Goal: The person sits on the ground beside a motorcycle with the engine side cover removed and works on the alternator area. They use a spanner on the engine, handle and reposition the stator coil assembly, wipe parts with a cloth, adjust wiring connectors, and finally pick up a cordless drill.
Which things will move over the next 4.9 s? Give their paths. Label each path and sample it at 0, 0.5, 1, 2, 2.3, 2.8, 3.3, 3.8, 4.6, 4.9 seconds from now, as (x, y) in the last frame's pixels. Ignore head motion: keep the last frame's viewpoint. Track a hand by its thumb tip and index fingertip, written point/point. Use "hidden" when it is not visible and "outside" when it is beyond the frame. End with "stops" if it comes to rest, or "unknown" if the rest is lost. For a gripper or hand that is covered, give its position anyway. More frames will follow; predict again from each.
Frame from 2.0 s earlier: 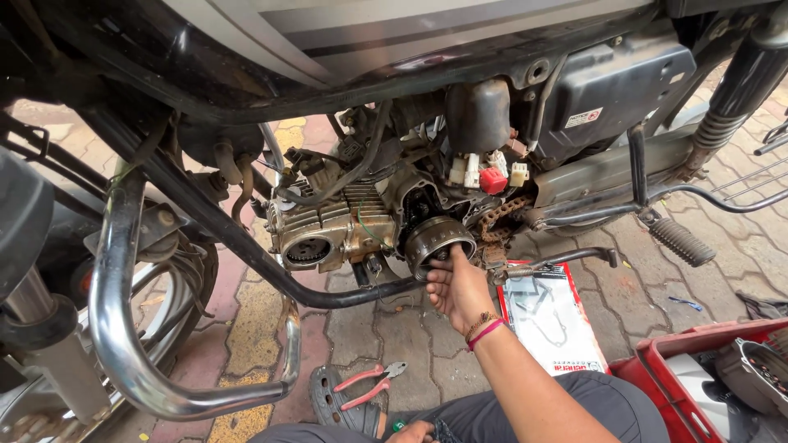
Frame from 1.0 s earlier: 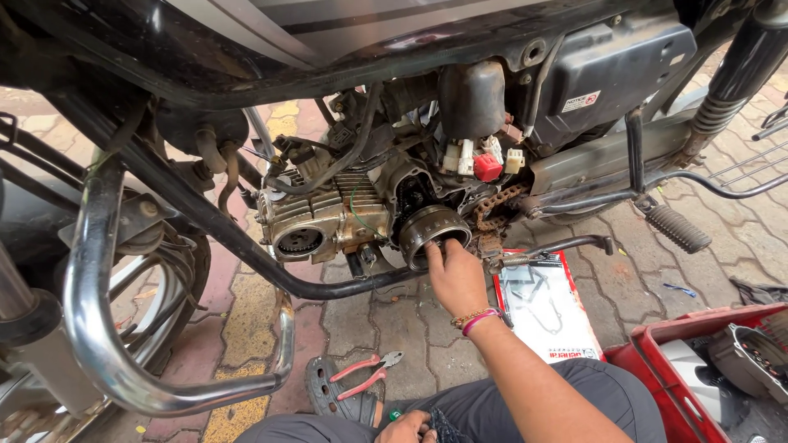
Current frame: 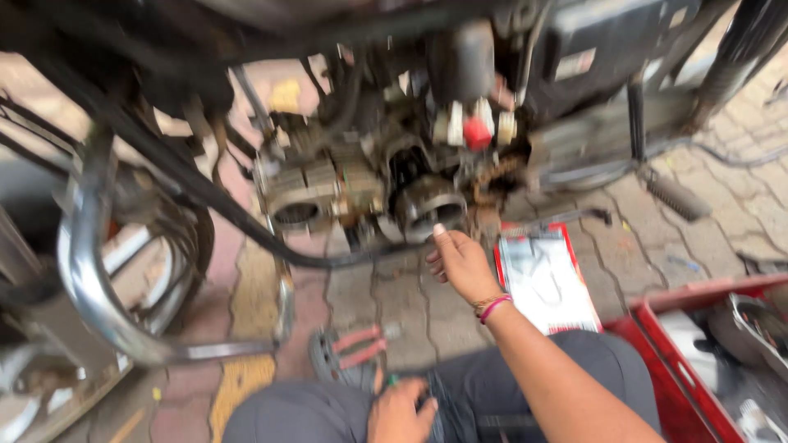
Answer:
dark cloth rag: (443, 400) (407, 389) (369, 400) (369, 396) (369, 394) (361, 400) (416, 373) (479, 223) (467, 202) (434, 242)
steel T-handle socket spanner: hidden (538, 427) (459, 319) (451, 289) stops
green-handled screwdriver: (393, 381) (393, 381) (393, 381) (404, 405) (389, 326) (425, 320) stops
left hand: (432, 405)/(422, 385) (374, 388)/(371, 375) (335, 412)/(327, 389) (336, 414)/(329, 391) (338, 411)/(330, 388) (330, 407)/(332, 379) unknown
right hand: (439, 233)/(433, 251) (503, 439)/(491, 422) (458, 320)/(452, 310) (408, 412)/(403, 390) (396, 333)/(385, 316) (411, 343)/(409, 355) (400, 386)/(409, 338) (464, 236)/(493, 211) (418, 236)/(413, 224) (440, 270)/(429, 234)

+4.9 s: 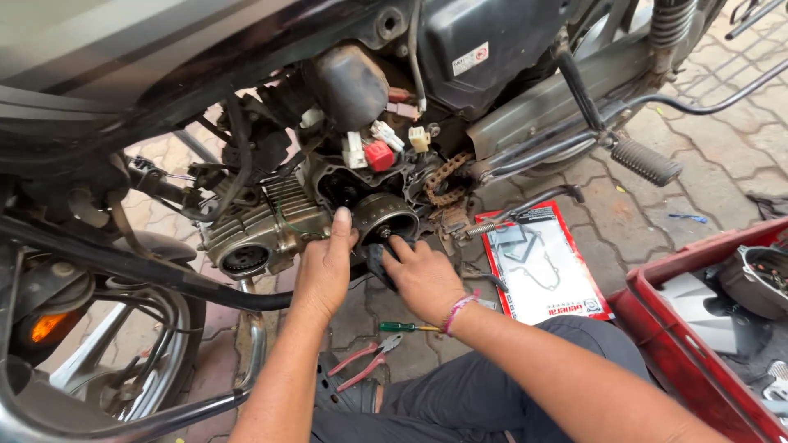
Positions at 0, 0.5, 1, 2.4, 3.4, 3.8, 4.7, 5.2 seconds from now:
dark cloth rag: (379, 262) (377, 224) (404, 253) (380, 222) (414, 429) stops
left hand: (342, 213)/(353, 233) (340, 220)/(352, 253) (354, 221)/(359, 259) (350, 333)/(366, 325) (384, 288)/(363, 289) (364, 248)/(370, 266) (360, 242)/(355, 256) (359, 253)/(368, 263)
right hand: (402, 283)/(385, 251) (402, 243)/(378, 216) (418, 245)/(423, 241) (382, 232)/(382, 229) (413, 257)/(435, 240) (399, 218)/(406, 216) (397, 223)/(412, 227) (394, 221)/(406, 235)

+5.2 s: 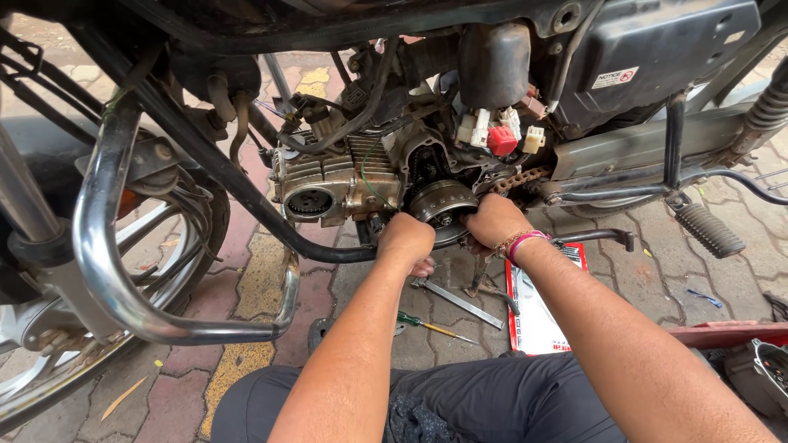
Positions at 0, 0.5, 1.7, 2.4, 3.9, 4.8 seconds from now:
left hand: (420, 236)/(424, 249) (432, 230)/(428, 242) (434, 231)/(433, 246) (443, 228)/(444, 242) (438, 230)/(437, 243) (433, 269)/(423, 277)
right hand: (464, 217)/(471, 234) (476, 218)/(484, 218) (477, 216)/(484, 218) (477, 214)/(482, 216) (475, 216)/(484, 218) (471, 281)/(488, 269)

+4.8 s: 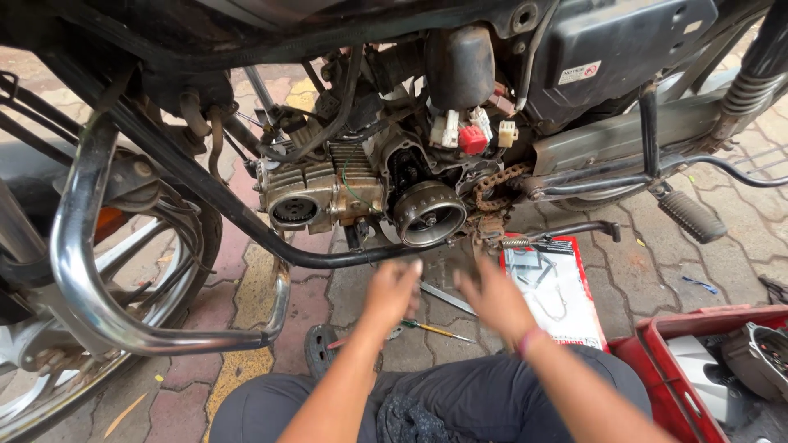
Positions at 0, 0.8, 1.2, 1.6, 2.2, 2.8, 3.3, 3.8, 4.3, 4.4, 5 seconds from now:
thin green wire: (348, 192) (348, 192) (348, 192) (348, 192) (353, 203) (365, 218) (361, 216) (352, 224) (353, 219) (354, 219) (349, 191)
left hand: (420, 269)/(411, 278) (422, 396)/(411, 386) (422, 396)/(410, 387) (415, 363)/(407, 365) (378, 220)/(373, 229) (366, 272)/(363, 263) (359, 271)/(357, 259) (361, 260)/(358, 254) (363, 254)/(361, 248) (364, 254)/(362, 248) (394, 366)/(385, 343)
right hand: (457, 279)/(475, 267) (441, 375)/(448, 366) (440, 375)/(448, 366) (440, 374)/(448, 365) (440, 379)/(446, 372) stops

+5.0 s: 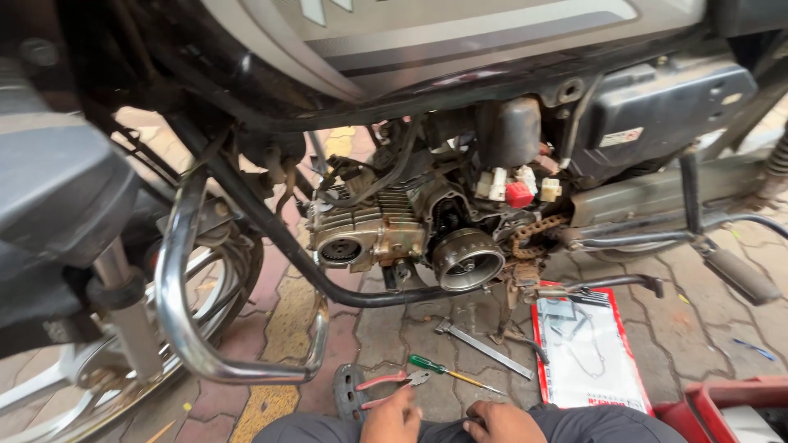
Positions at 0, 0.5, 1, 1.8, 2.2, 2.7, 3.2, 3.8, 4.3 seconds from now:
bundle of red and white wiring connectors: (511, 187) (511, 187) (511, 187) (498, 200) (493, 201) (494, 200) (493, 199) (500, 197) (505, 197)
left hand: (420, 406)/(411, 382) (431, 428)/(427, 408) (435, 425)/(430, 407) (499, 163)/(501, 188) (510, 177)/(480, 198) (501, 180)/(492, 194) (499, 184)/(496, 183) (513, 178)/(512, 180) (514, 179)/(512, 182)
right hand: (469, 427)/(473, 416) (463, 419)/(479, 423) (467, 420)/(479, 423) (492, 240)/(530, 198) (463, 262)/(488, 223) (538, 223)/(549, 188) (535, 191)/(531, 183) (588, 198)/(574, 195) (544, 213)/(545, 194)

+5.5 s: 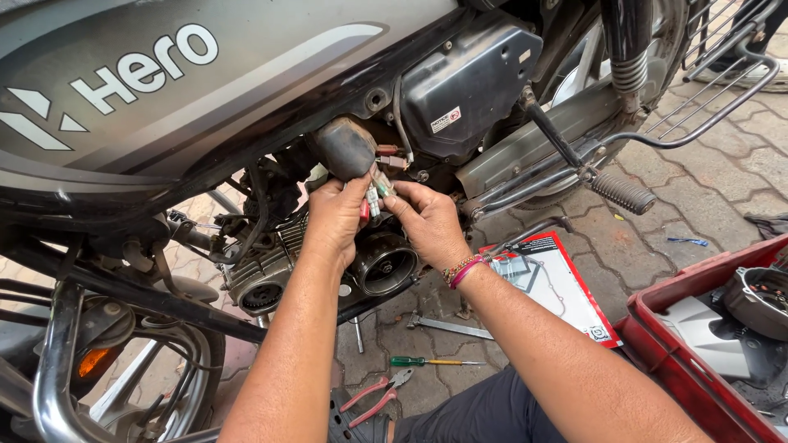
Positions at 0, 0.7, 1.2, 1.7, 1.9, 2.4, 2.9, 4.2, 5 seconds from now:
cream plastic wiring plug: (388, 194) (381, 197) (378, 196) (381, 199) (381, 199) (379, 194) (380, 194) (394, 178) (389, 176)
left hand: (370, 168)/(376, 179) (372, 169)/(368, 172) (369, 168)/(364, 173) (371, 166)/(368, 168) (369, 167)/(366, 169) (370, 170)/(366, 169) (366, 170)/(362, 169) (356, 201)/(366, 198) (375, 200)/(372, 195)
right hand: (388, 201)/(387, 188) (382, 209)/(384, 192) (378, 205)/(380, 192) (384, 210)/(386, 194) (383, 208)/(384, 195) (379, 207)/(380, 193) (384, 202)/(387, 191) (401, 168)/(399, 166) (397, 176)/(387, 180)

